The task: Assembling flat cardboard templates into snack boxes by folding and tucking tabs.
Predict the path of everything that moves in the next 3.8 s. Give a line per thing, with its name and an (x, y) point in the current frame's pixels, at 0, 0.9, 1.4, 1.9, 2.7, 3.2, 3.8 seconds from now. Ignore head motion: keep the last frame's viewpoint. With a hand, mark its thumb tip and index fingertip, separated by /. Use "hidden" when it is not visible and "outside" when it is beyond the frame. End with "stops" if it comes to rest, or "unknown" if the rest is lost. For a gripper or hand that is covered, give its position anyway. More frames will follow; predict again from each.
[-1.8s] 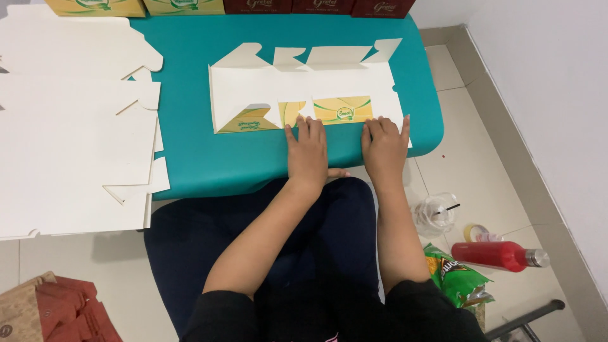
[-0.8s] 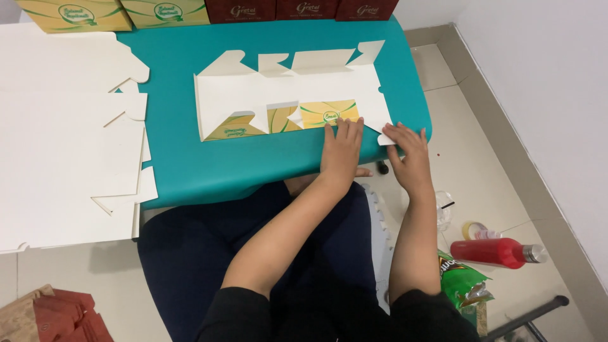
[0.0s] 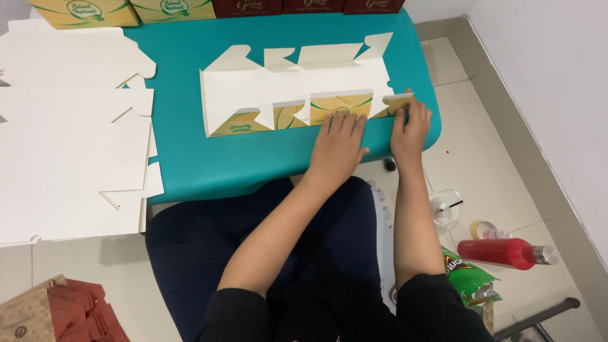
yellow and white cardboard snack box: (302, 88) (301, 89) (299, 88) (295, 89) (302, 80) (307, 73) (307, 84)
left hand: (367, 149)/(362, 115) (328, 112)/(340, 101) (332, 110)/(340, 98) (277, 125)/(268, 112) (324, 101)/(325, 100) (338, 104)/(338, 101) (293, 113)/(298, 110)
right hand: (402, 108)/(401, 92) (368, 103)/(369, 95) (351, 109)/(347, 104) (352, 108)/(348, 106) (352, 108)/(347, 106) (351, 108)/(347, 104) (369, 98)/(369, 82)

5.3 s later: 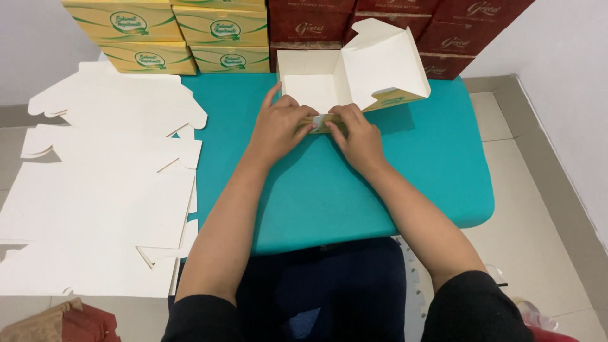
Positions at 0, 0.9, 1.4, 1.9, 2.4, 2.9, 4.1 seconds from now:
yellow and white cardboard snack box: (337, 84) (334, 92) (331, 94) (333, 95) (334, 91) (343, 124) (325, 122)
left hand: (312, 126)/(313, 115) (311, 128)/(313, 118) (301, 116)/(292, 112) (306, 119)/(305, 118) (269, 93)/(272, 86) (253, 89)/(272, 81) (280, 97)/(284, 84)
right hand: (329, 123)/(333, 113) (327, 127)/(324, 116) (327, 128)/(326, 120) (328, 130)/(326, 121) (332, 131)/(330, 123) (378, 157)/(373, 157) (403, 93)/(389, 105)

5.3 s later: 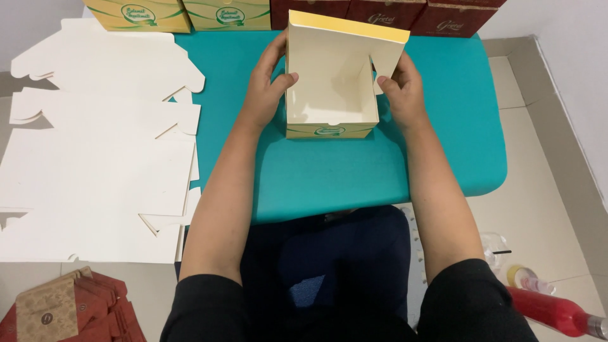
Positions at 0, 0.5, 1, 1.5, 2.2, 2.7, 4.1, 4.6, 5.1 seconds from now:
yellow and white cardboard snack box: (334, 81) (334, 83) (335, 74) (337, 73) (335, 72) (333, 72) outside hidden hidden
yellow and white cardboard box template: (103, 140) (103, 140) (103, 140) (103, 140) (103, 140) (103, 140) (103, 140) (103, 140) (67, 174)
left hand: (294, 80)/(291, 32) (292, 80)/(288, 33) (294, 72)/(288, 26) (314, 96)/(303, 51) (317, 95)/(303, 60) (312, 89)/(302, 61) outside (79, 74)/(56, 33) (8, 233)/(1, 204)
right hand: (381, 83)/(385, 49) (380, 86)/(383, 49) (372, 74)/(388, 49) (360, 97)/(363, 52) (362, 91)/(359, 63) (372, 90)/(362, 65) outside (129, 42)/(110, 10) (152, 243)/(136, 211)

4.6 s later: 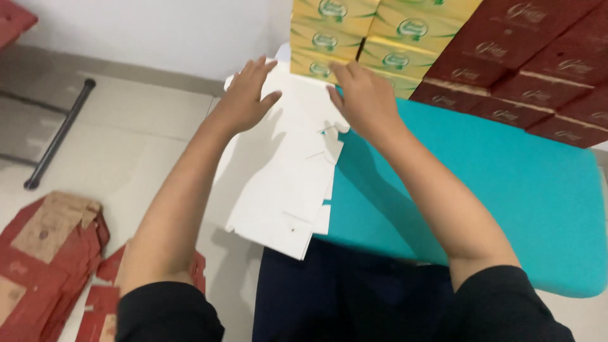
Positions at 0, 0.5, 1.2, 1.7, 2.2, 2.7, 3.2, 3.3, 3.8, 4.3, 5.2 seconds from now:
yellow and white cardboard box template: (283, 157) (263, 164) (400, 205) (463, 199) (458, 197) (469, 205) (478, 223) (477, 214) (460, 196) (462, 196) (478, 215)
left hand: (275, 94)/(273, 63) (186, 191)/(185, 168) (324, 224)/(323, 220) (407, 233)/(420, 222) (409, 254)/(422, 230) (416, 250)/(428, 241) (459, 280)/(470, 274) (455, 273)/(452, 240) (436, 274)/(443, 222) (420, 260)/(418, 215) (414, 222)/(400, 192)
right hand: (332, 85)/(334, 63) (283, 236)/(275, 206) (462, 252)/(452, 244) (442, 247)/(438, 229) (492, 262)/(486, 254) (457, 267)/(461, 248) (506, 227)/(500, 216) (497, 194)/(495, 187) (476, 243)/(467, 235) (472, 243)/(462, 239) (493, 247)/(509, 242)

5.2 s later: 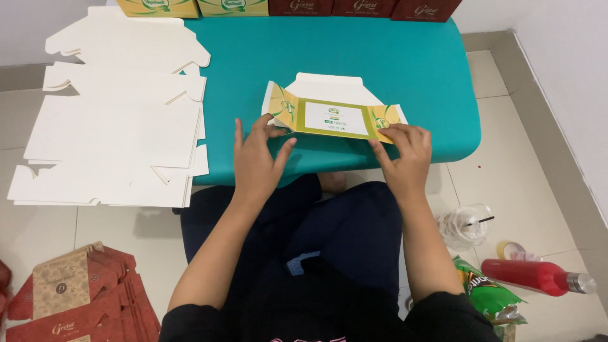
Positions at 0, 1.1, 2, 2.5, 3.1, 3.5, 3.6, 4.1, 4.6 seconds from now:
yellow and white cardboard box template: (334, 111) (331, 90) (329, 90) (331, 87) (337, 84) (393, 57) (381, 74) (355, 93) (341, 95)
left hand: (293, 140)/(271, 115) (319, 156)/(330, 131) (299, 154)/(300, 134) (308, 150)/(288, 134) (314, 156)/(291, 133) (307, 156)/(290, 129) (291, 152)/(285, 120) (303, 138)/(323, 122) (269, 125)/(250, 107)
right hand: (367, 140)/(380, 131) (351, 139)/(347, 138) (313, 142)/(309, 137) (375, 130)/(371, 133) (398, 73)/(399, 62) (389, 105)/(373, 94) (359, 123)/(338, 116) (319, 156)/(322, 143) (296, 145)/(292, 128)

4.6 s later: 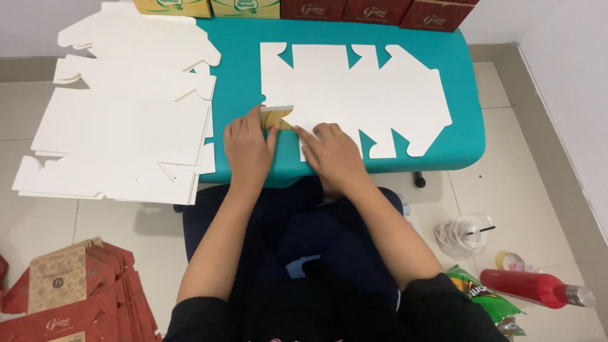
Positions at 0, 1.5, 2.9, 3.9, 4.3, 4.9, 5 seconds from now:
left hand: (277, 126)/(260, 108) (279, 144)/(289, 129) (287, 155)/(295, 128) (313, 150)/(319, 127) (346, 150)/(349, 128) (355, 157)/(356, 132) (356, 155)/(354, 133)
right hand: (304, 147)/(300, 130) (293, 168)/(293, 134) (325, 133)/(326, 130) (347, 140)/(351, 130) (371, 167)/(371, 133) (370, 127)/(376, 122) (367, 133)/(369, 131)

